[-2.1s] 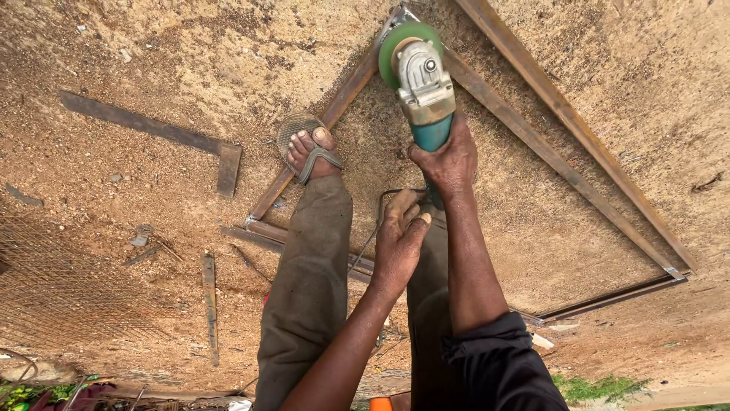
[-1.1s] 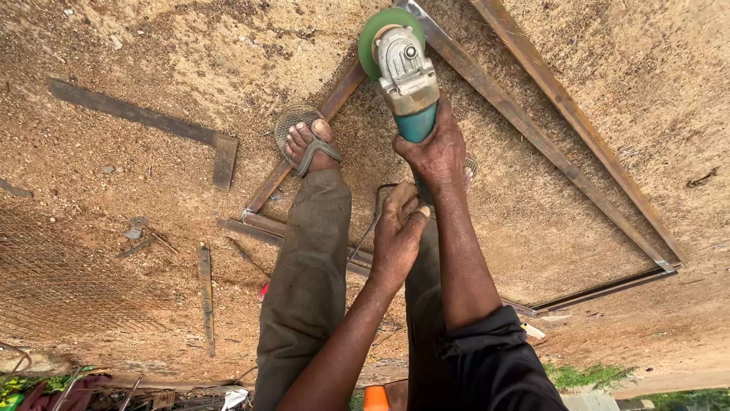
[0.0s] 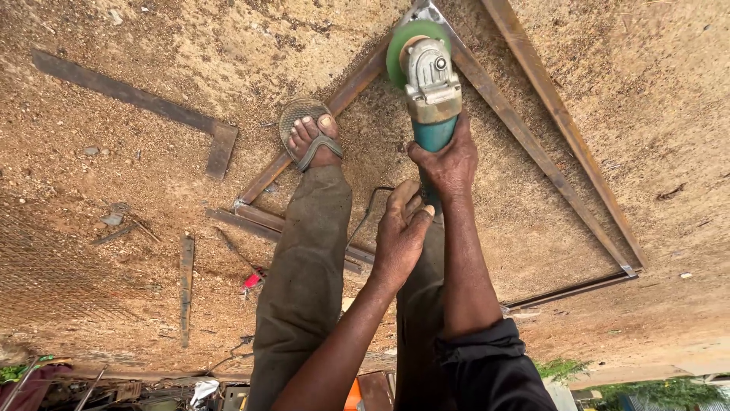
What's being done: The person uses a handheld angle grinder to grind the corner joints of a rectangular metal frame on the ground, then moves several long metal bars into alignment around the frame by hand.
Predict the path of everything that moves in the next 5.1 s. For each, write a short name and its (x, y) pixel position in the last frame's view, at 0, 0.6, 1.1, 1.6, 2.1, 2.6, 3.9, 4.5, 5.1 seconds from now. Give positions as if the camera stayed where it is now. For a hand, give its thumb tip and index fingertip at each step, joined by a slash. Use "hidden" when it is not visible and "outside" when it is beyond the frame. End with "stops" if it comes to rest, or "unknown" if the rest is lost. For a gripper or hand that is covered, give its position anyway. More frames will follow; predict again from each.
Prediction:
teal angle grinder with green disc: (431, 94) (449, 86) (443, 84) (442, 87) (445, 88) (464, 94) (424, 250) (292, 354) (301, 365)
left hand: (427, 212)/(409, 182) (428, 210)/(409, 181) (429, 210)/(411, 180) (432, 210)/(413, 180) (436, 209)/(425, 176) (432, 206)/(412, 173) (427, 359)/(406, 335) (401, 344)/(358, 320) (376, 357)/(349, 343)
right hand: (410, 147)/(456, 104) (428, 141)/(482, 91) (430, 141)/(481, 89) (429, 143)/(478, 90) (434, 133)/(486, 76) (449, 134)/(506, 82) (431, 247)/(463, 195) (338, 300)/(343, 287) (323, 308)/(332, 290)

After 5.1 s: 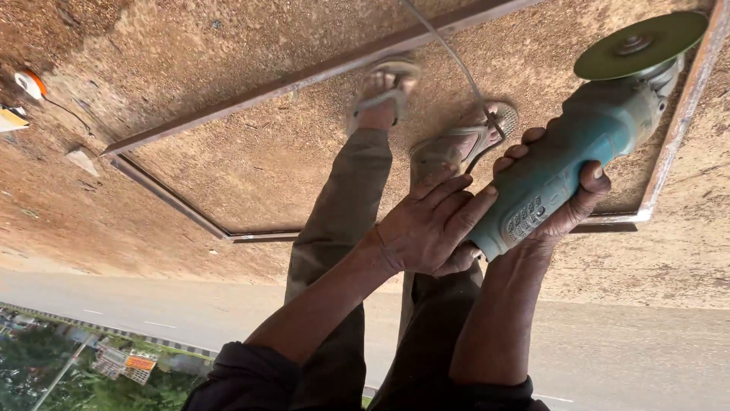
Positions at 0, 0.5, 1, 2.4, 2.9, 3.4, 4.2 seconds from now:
teal angle grinder with green disc: (582, 143) (572, 168) (318, 44) hidden (215, 4) stops
left hand: (480, 251)/(489, 189) (217, 155)/(218, 156) (267, 93)/(250, 24) unknown
right hand: (598, 172)/(554, 137) (598, 220)/(598, 150) (357, 100)/(359, 52) (376, 146)/(380, 124) (340, 217)/(349, 191) (399, 219)/(403, 198) (476, 199)/(485, 180)

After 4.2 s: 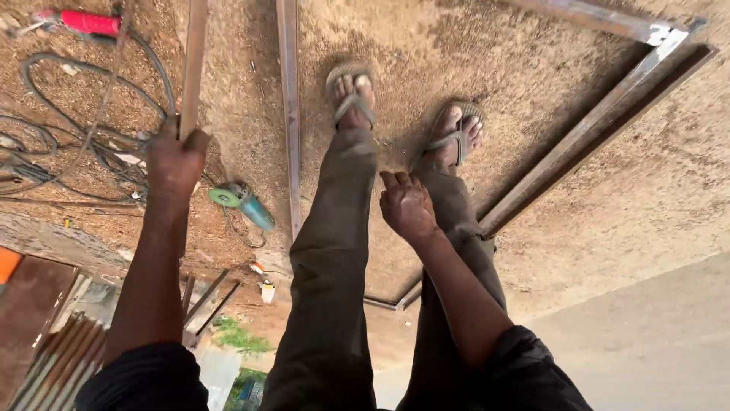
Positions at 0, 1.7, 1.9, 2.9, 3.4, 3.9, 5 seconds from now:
shorter rusty metal bar: (188, 114) (289, 35) (317, 28) outside outside outside outside
left hand: (204, 140)/(194, 127) (295, 24)/(254, 9) (284, 37)/(284, 43) (288, 37)/(286, 33) (291, 35)/(287, 29) (291, 35)/(289, 31) (291, 42)/(287, 30)
right hand: (387, 194)/(384, 174) (573, 67)/(570, 76) (568, 64)/(562, 77) outside unknown

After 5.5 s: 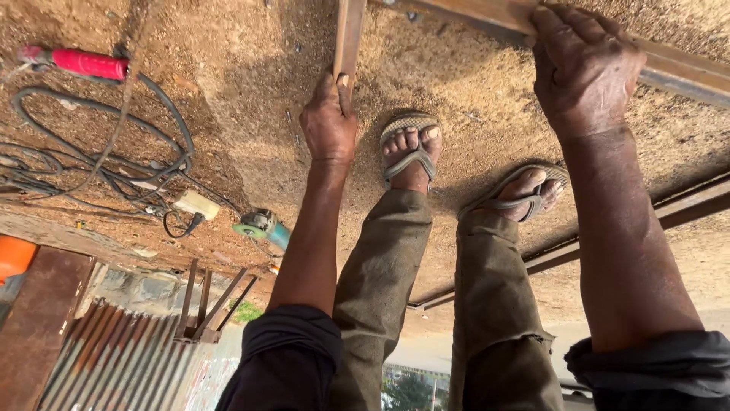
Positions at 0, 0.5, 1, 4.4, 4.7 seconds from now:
long rusty metal bar: (553, 261) (553, 261) (553, 261) (562, 301) (567, 268)
shorter rusty metal bar: (582, 34) (596, 34) hidden outside outside
left hand: (339, 82)/(334, 63) (342, 74)/(335, 52) (322, 73)/(282, 46) unknown
right hand: (552, 17)/(541, 10) (559, 17)/(544, 2) (504, 58)/(513, 41) (518, 253)/(526, 251) (522, 242)/(527, 239)

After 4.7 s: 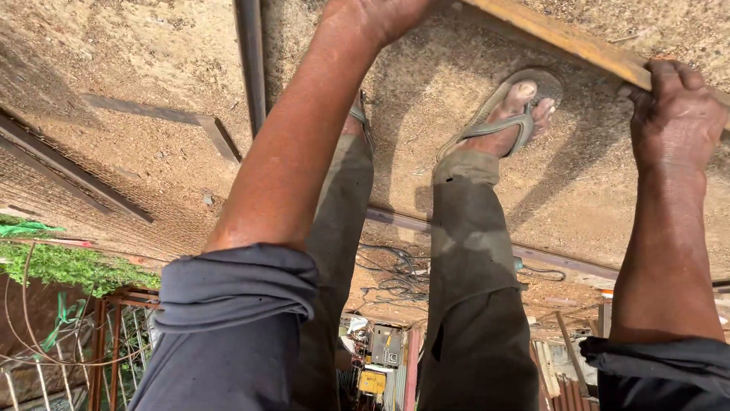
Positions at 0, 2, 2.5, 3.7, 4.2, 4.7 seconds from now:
long rusty metal bar: (650, 78) (618, 68) (616, 60) (554, 23) (561, 10) (570, 11)
shorter rusty metal bar: (249, 57) (249, 57) (249, 57) (259, 89) (257, 84) (264, 87)
right hand: (638, 88)/(653, 71) (603, 87)/(615, 69) (590, 81)/(611, 59) (484, 2)/outside outside (485, 0)/outside

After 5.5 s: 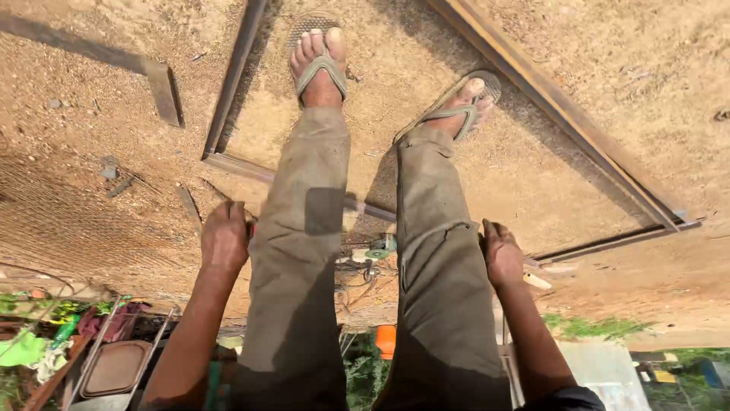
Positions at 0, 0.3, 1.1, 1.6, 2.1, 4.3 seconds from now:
left hand: (242, 221)/(240, 204) (209, 317)/(210, 298) (266, 277)/(255, 250) (508, 362)/(494, 346) (667, 314)/(668, 315) (650, 162)/(647, 156)
right hand: (478, 244)/(486, 221) (452, 336)/(442, 337) (350, 320)/(347, 307) (414, 315)/(410, 303) (464, 325)/(458, 314) (547, 284)/(547, 276)

